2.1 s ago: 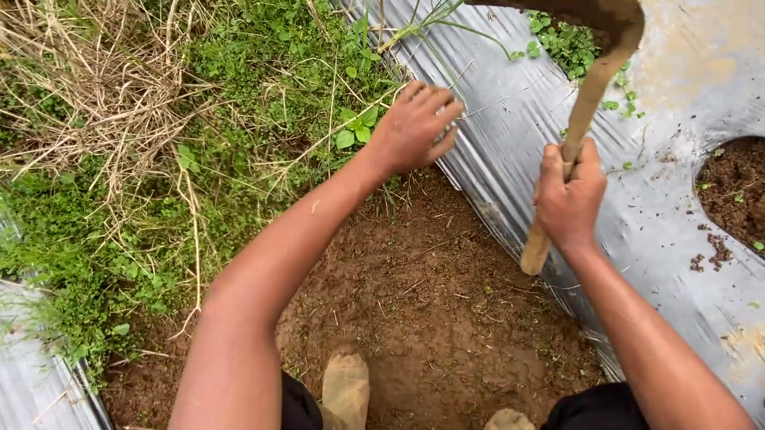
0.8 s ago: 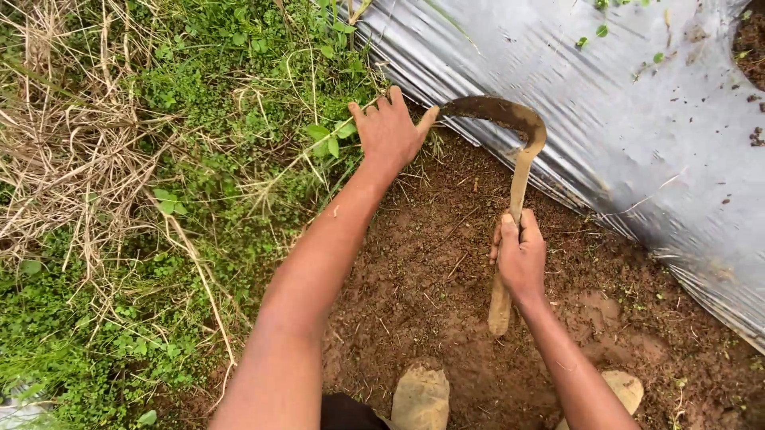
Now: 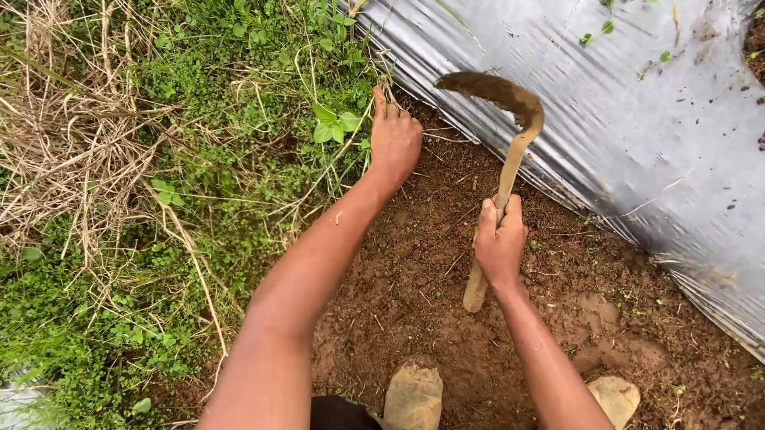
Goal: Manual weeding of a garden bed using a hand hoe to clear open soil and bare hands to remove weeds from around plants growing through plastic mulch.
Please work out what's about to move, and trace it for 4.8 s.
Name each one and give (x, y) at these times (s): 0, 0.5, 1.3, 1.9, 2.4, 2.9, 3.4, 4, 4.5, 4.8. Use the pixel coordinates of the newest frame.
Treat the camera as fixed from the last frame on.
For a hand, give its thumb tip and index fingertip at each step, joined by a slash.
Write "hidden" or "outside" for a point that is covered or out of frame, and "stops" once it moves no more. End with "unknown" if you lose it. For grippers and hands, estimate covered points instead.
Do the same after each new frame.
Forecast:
wooden-handled curved hand hoe: (510, 170) (490, 165) (510, 184) (518, 184) (471, 192) (470, 174) (466, 172) (461, 152) (459, 180) (454, 171)
broad-leaved green weed sprig: (333, 124) (333, 124) (333, 124) (333, 124) (333, 124) (328, 117) (323, 122) (315, 132) (315, 139) (317, 140)
long dry branching stalk: (332, 164) (332, 164) (332, 164) (332, 164) (332, 164) (324, 125) (297, 116) (302, 130) stops
left hand: (409, 136)/(401, 136) (408, 154)/(403, 151) (426, 128)/(400, 125) (411, 143)/(406, 128) (387, 149)/(387, 144) (402, 148)/(403, 95) (374, 121)/(374, 106) (366, 123)/(373, 116) (366, 136)/(370, 129) (367, 134)/(369, 132)
right hand: (491, 207)/(485, 209) (472, 196)/(467, 200) (493, 216)/(488, 218) (493, 220)/(486, 218) (455, 224)/(450, 223) (453, 205)/(452, 211) (453, 202)/(448, 201) (440, 183)/(439, 185) (449, 209)/(444, 209) (445, 199)/(441, 196)

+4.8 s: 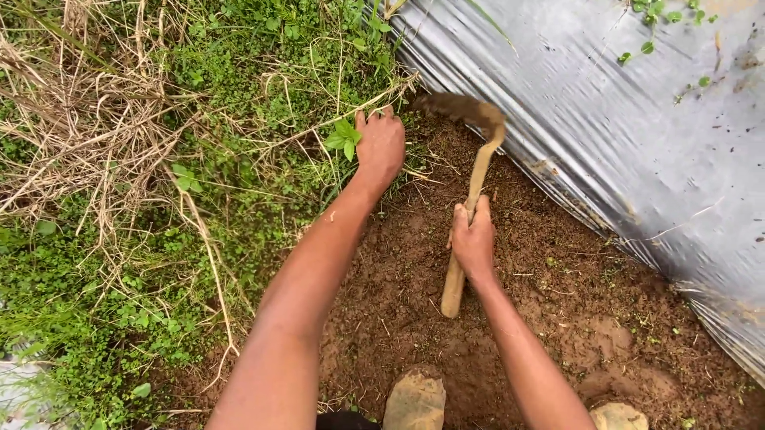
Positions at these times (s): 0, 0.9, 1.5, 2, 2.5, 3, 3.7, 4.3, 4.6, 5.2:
wooden-handled curved hand hoe: (477, 182) (469, 202) (472, 218) (468, 220) (470, 221) (496, 204) (492, 222) (481, 208) (483, 179) (485, 167)
broad-leaved green weed sprig: (343, 139) (341, 143) (340, 143) (343, 148) (343, 148) (344, 147) (348, 141) (347, 129) (341, 101) (346, 108)
long dry branching stalk: (335, 118) (335, 118) (335, 118) (335, 118) (335, 118) (335, 118) (335, 118) (335, 118) (356, 106) (357, 110)
left hand: (391, 137)/(393, 136) (389, 141)/(396, 137) (385, 158)/(395, 151) (398, 178)/(400, 166) (401, 170)/(391, 173) (397, 175)/(398, 168) (396, 185)/(391, 186) (375, 159)/(377, 145) (388, 145)/(389, 123) (384, 131)/(389, 132)
right hand: (466, 209)/(462, 206) (456, 230)/(451, 227) (458, 249)/(450, 248) (458, 247)/(451, 244) (456, 250)/(449, 247) (473, 235)/(468, 227) (471, 251)/(466, 243) (465, 238)/(469, 219) (461, 212)/(467, 194) (456, 201)/(458, 194)

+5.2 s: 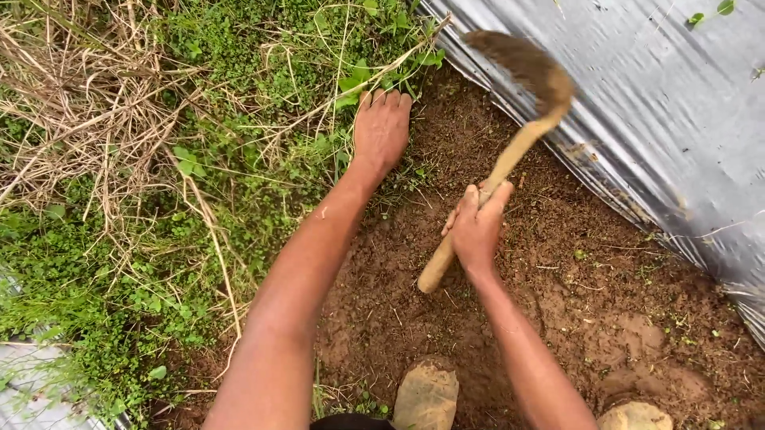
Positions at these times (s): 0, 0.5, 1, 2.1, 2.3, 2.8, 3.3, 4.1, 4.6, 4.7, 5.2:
wooden-handled curved hand hoe: (512, 153) (489, 161) (505, 160) (517, 186) (457, 223) (473, 197) (457, 210) (473, 227) (429, 249) (419, 255) (471, 235)
broad-leaved green weed sprig: (355, 84) (329, 101) (323, 110) (301, 160) (301, 160) (301, 160) (301, 160) (301, 160) (361, 166) (385, 159) (372, 156)
left hand: (397, 109)/(403, 110) (401, 120)/(403, 114) (402, 123)/(395, 132) (385, 168)/(386, 128) (398, 172)/(404, 129) (400, 168)/(396, 137) (399, 166)/(398, 131) (407, 185)/(402, 156) (419, 198)/(420, 156) (416, 196)/(415, 164) (383, 184)/(379, 174)
right hand: (477, 192)/(479, 184) (472, 195)/(472, 188) (474, 201)/(475, 191) (481, 220)/(481, 208) (444, 251)/(440, 245) (459, 227)/(456, 220) (445, 238)/(442, 232) (457, 262)/(455, 255) (413, 278)/(412, 269) (405, 283)/(404, 275) (457, 277)/(455, 268)

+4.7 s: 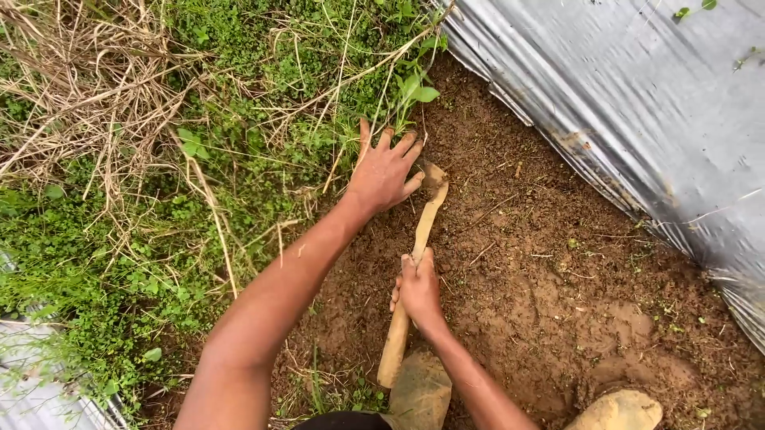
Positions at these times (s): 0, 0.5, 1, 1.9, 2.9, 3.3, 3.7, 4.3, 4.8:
wooden-handled curved hand hoe: (422, 236) (474, 216) (509, 201) (442, 193) (453, 183) (427, 192) (436, 193) (463, 183) (458, 189)
broad-leaved green weed sprig: (414, 93) (391, 113) (378, 122) (364, 131) (357, 146) (358, 159) (362, 164) (353, 175) (348, 185)
left hand: (421, 176)/(421, 146) (387, 168)/(384, 158) (403, 202)/(391, 163) (367, 156)/(352, 131) (371, 164)/(361, 149) (369, 172)/(362, 158) (369, 173)/(363, 158) (368, 183)/(364, 167) (370, 193)/(368, 180)
right hand: (408, 263)/(407, 256) (459, 257)/(458, 249) (494, 233)/(493, 223) (438, 225)/(435, 223) (441, 214)/(440, 208) (421, 221)/(418, 217) (429, 223)/(428, 217) (441, 216)/(439, 208) (441, 224)/(443, 207)

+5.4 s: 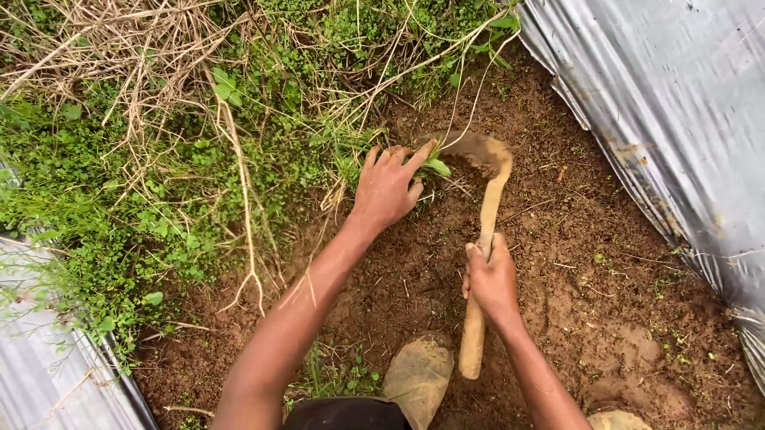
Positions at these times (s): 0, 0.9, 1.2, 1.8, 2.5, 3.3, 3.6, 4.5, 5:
wooden-handled curved hand hoe: (489, 217) (473, 226) (518, 191) (487, 213) (528, 200) (542, 207) (514, 206) (467, 178) (494, 164)
broad-leaved green weed sprig: (434, 165) (431, 174) (432, 176) (434, 178) (429, 196) (402, 232) (378, 238) (344, 258) (344, 258)
left hand: (419, 183)/(432, 145) (421, 192)/(416, 166) (423, 191)/(409, 176) (429, 199)/(410, 174) (425, 215)/(417, 187) (401, 248)/(407, 217) (402, 250)/(404, 218) (367, 175)/(330, 134) (358, 178)/(335, 156)
right hand: (472, 251)/(471, 244) (467, 265)/(469, 250) (496, 225)/(497, 217) (481, 240)/(479, 235) (511, 235)/(512, 225) (527, 248)/(527, 231) (506, 233)/(499, 216) (449, 216)/(451, 200) (462, 196)/(473, 177)

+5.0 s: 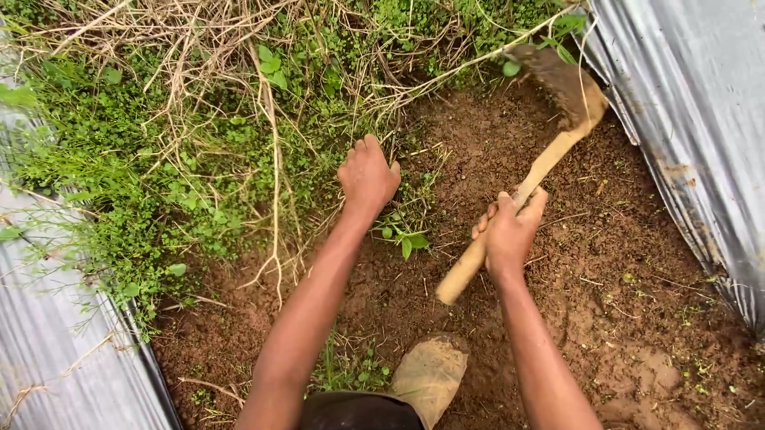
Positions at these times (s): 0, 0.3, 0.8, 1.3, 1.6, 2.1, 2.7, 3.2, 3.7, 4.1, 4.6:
wooden-handled curved hand hoe: (540, 170) (476, 185) (502, 161) (521, 139) (464, 182) (463, 209) (512, 181) (463, 228) (529, 193) (473, 231) (559, 194)
long dry branching stalk: (484, 57) (484, 57) (484, 57) (499, 53) (484, 53) stops
left hand: (394, 169)/(373, 145) (393, 166)/(380, 160) (398, 167)/(386, 168) (398, 172)/(389, 171) (398, 174)/(390, 175) (393, 180)/(383, 176) (407, 177)/(398, 147) (411, 177)/(401, 158) (407, 179)/(393, 164) (407, 183)/(391, 165) (439, 169)/(431, 150)
right hand: (503, 199)/(516, 181) (464, 218)/(467, 204) (481, 201)/(485, 185) (489, 175)/(504, 150) (456, 222)/(464, 200) (463, 254)/(472, 227) (487, 222)/(501, 198) (459, 269)/(475, 243) (504, 229)/(511, 216) (469, 270)/(473, 250) (547, 235)/(554, 213)

